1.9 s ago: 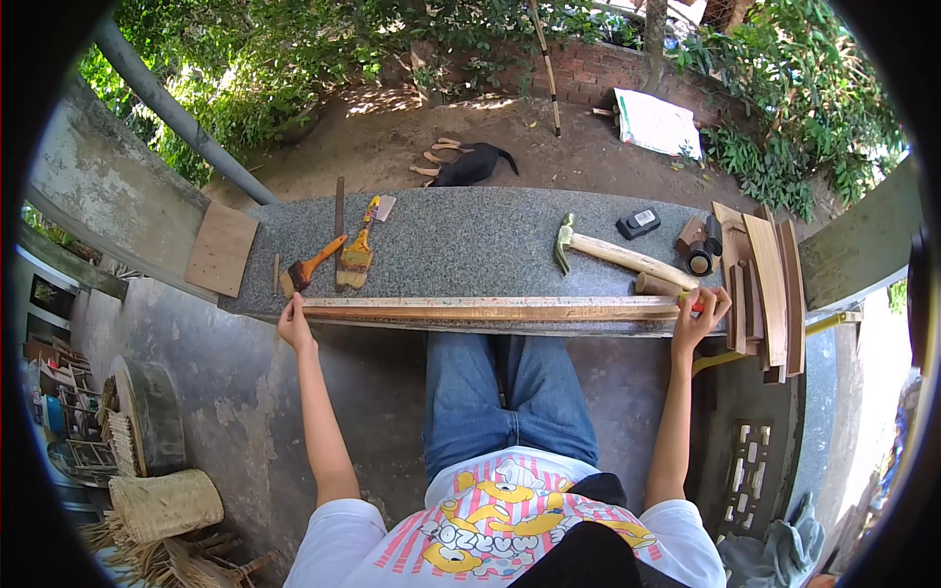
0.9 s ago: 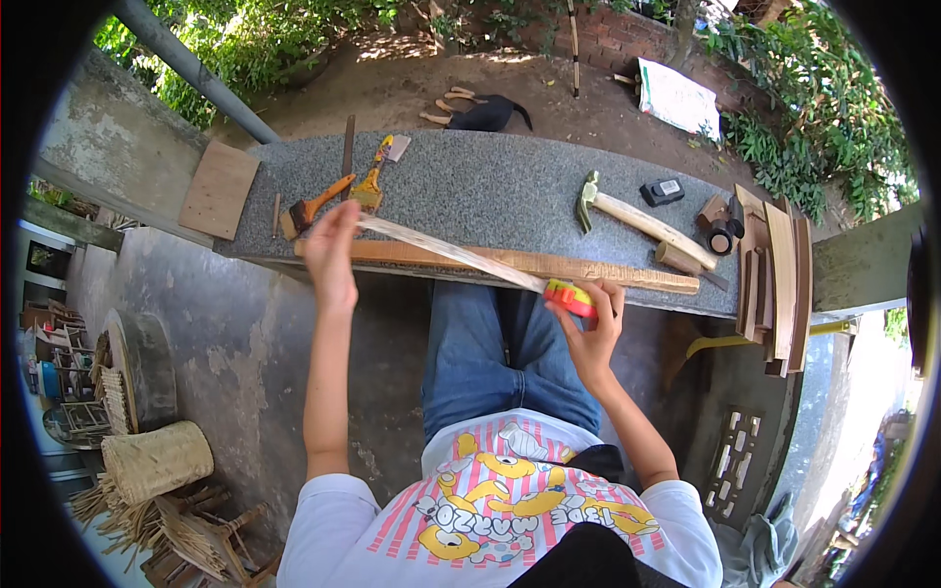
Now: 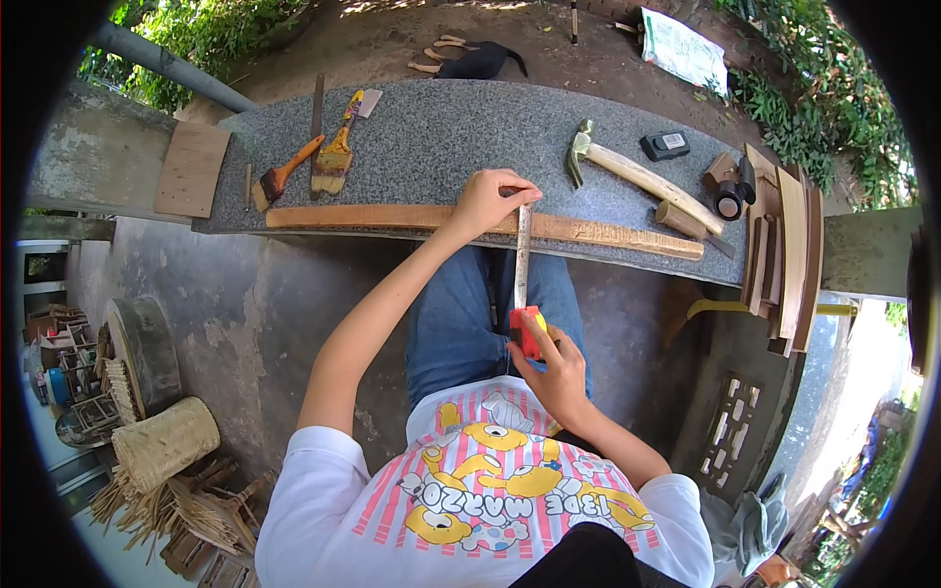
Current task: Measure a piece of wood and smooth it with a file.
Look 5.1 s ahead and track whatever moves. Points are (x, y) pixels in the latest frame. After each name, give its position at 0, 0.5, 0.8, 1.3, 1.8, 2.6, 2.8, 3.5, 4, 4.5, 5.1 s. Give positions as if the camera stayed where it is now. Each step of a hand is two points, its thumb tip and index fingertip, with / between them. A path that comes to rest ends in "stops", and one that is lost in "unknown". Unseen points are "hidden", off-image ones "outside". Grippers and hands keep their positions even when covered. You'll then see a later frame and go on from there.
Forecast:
red and yellow tape measure: (529, 329) (524, 304) (524, 270) (525, 271) (534, 263) (526, 262) (527, 261) (525, 257) (525, 256) (526, 255) (536, 256)
left hand: (538, 196)/(535, 192) (540, 221)/(538, 216) (539, 223)/(540, 210) (541, 224)/(539, 212) (537, 215)/(529, 210) (534, 216)/(527, 213) (529, 215)/(528, 214) (530, 218)/(529, 216) (531, 217)/(529, 212) (529, 216)/(529, 212) (523, 217)/(523, 214)
right hand: (516, 349)/(526, 314) (516, 351)/(517, 334) (521, 306)/(530, 288) (513, 278)/(533, 252) (516, 279)/(534, 261) (507, 275)/(533, 275) (507, 275)/(532, 274) (504, 273)/(534, 267) (507, 270)/(535, 263) (507, 271)/(535, 262) (526, 275)/(539, 254)

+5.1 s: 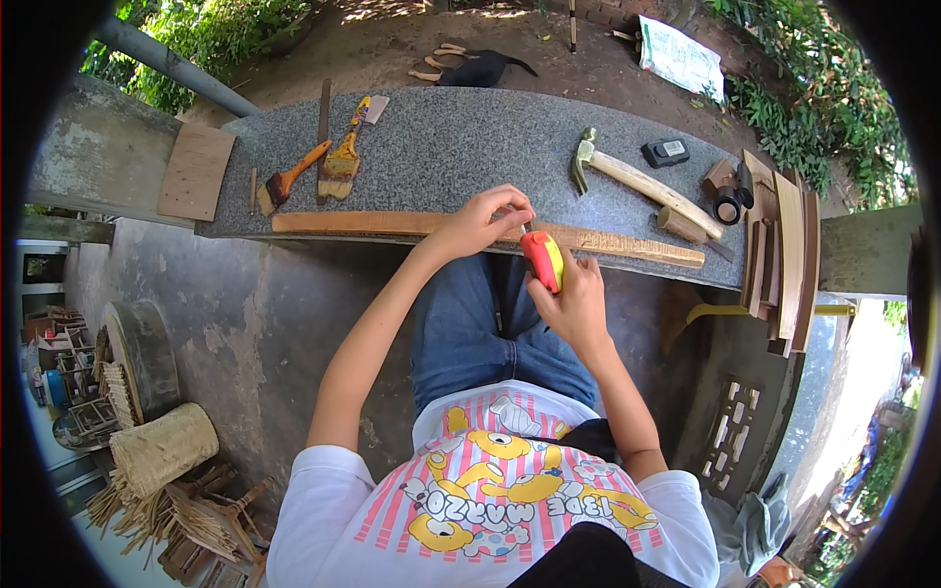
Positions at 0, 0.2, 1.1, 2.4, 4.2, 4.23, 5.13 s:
red and yellow tape measure: (543, 260) (531, 291) (666, 278) (725, 266) (723, 254) stops
left hand: (529, 222)/(529, 219) (500, 263)/(503, 257) (349, 256)/(356, 250) (282, 220)/(280, 225) (273, 222)/(273, 228) stops
right hand: (534, 279)/(546, 258) (538, 314)/(536, 274) (658, 280)/(670, 267) (721, 255)/(727, 261) (712, 243)/(723, 251) (713, 243)/(723, 251) (713, 243)/(731, 246)

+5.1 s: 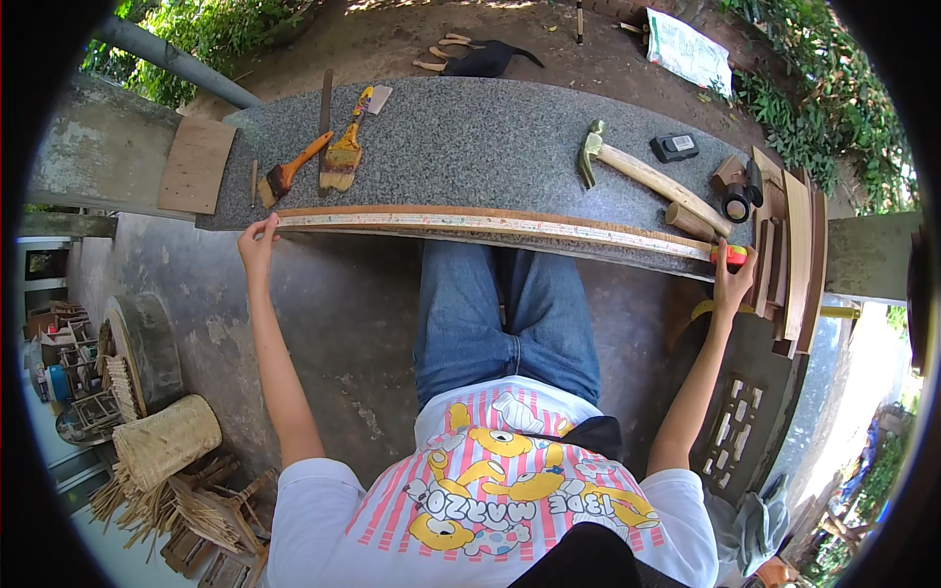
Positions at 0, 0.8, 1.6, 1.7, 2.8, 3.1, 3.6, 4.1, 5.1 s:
red and yellow tape measure: (731, 256) (732, 261) (733, 261) (736, 262) (603, 106) (568, 106) (619, 106) (617, 119) (625, 124)
right hand: (722, 242)/(739, 245) (732, 255)/(737, 242) (718, 252)/(733, 246) (719, 251)/(734, 245) (605, 85)/(604, 87) (576, 84)/(573, 89) (625, 87)/(619, 88) (611, 113)/(619, 104) (560, 335)/(554, 317)

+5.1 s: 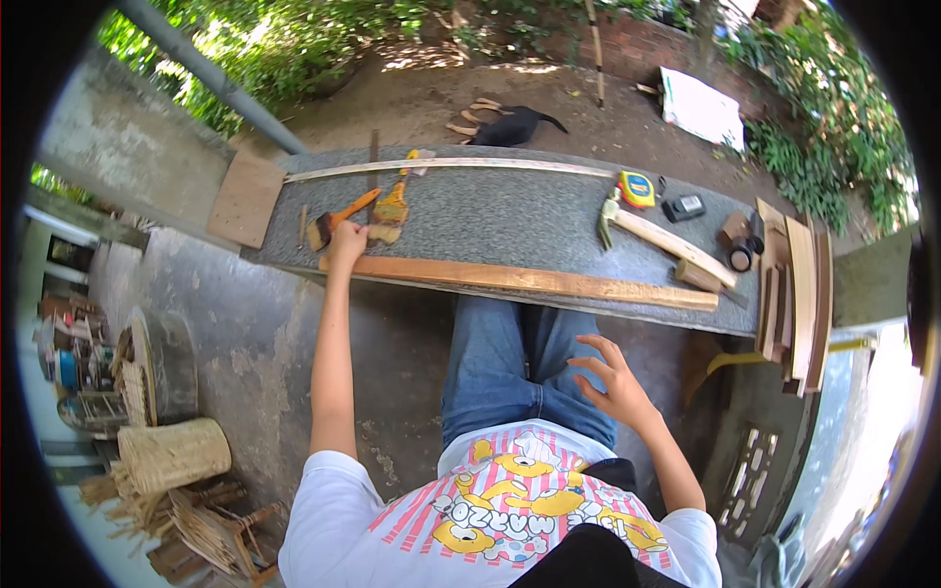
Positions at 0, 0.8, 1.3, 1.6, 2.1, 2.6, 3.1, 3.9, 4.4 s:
long wooden strip: (518, 278) (518, 278) (518, 278) (518, 278) (518, 278) (521, 278) (531, 279) (523, 287) (549, 331)
thin dark metal file blade: (372, 179) (373, 190) (381, 186) (373, 184) (343, 252) (335, 307) (597, 298) (616, 288) (598, 317)
left hand: (365, 230)/(356, 233) (372, 249)/(358, 245) (359, 247)/(353, 247) (345, 238)/(338, 242) (288, 308)/(292, 311) (267, 383)/(268, 387) (476, 361)/(477, 355) (527, 304)/(520, 275) (519, 355)/(509, 331)
right hand: (580, 381)/(575, 364) (601, 329)/(600, 313) (594, 330)/(591, 316) (593, 332)/(591, 318) (585, 340)/(582, 320) (616, 300)/(633, 268) (655, 323)/(644, 288) (632, 348)/(626, 347) (618, 368)/(620, 364)

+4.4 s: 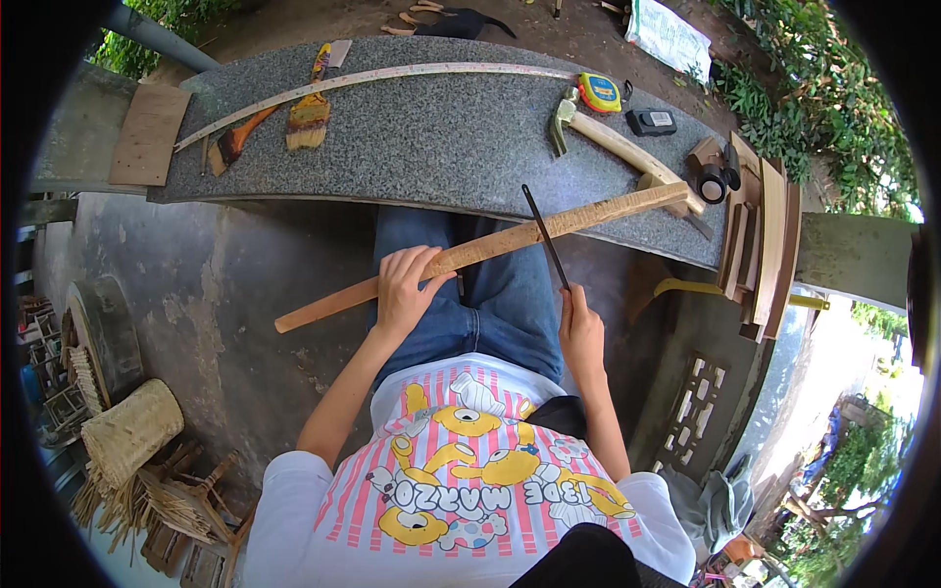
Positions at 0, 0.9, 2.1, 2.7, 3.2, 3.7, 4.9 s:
long wooden strip: (485, 247) (485, 249) (485, 249) (485, 249) (488, 247) (467, 246) (369, 167)
thin dark metal file blade: (545, 237) (545, 237) (546, 236) (546, 236) (542, 237) (546, 233) (521, 200)
right hand: (566, 294)/(568, 289) (564, 293)/(566, 292) (564, 292)/(566, 296) (563, 292)/(565, 296) (563, 292)/(565, 295) (567, 294)/(570, 294) (549, 264)/(549, 265)

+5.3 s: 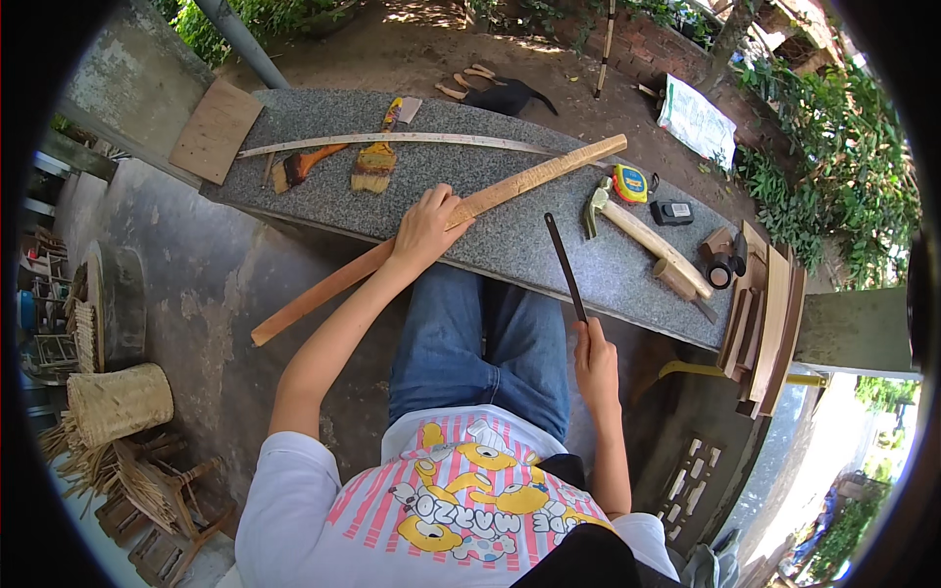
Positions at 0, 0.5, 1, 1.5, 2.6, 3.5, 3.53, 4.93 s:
thin dark metal file blade: (566, 268) (514, 195) (501, 188) (499, 181) (517, 207) (504, 188) (511, 199) (524, 214)
left hand: (470, 222)/(459, 199) (491, 210)/(471, 192) stops
right hand: (579, 331)/(578, 329) (540, 253)/(543, 241) (536, 252)/(533, 228) (531, 243)/(529, 218) (538, 263)/(538, 238) (531, 241)/(530, 220) (535, 252)/(534, 233) (547, 266)/(552, 272)

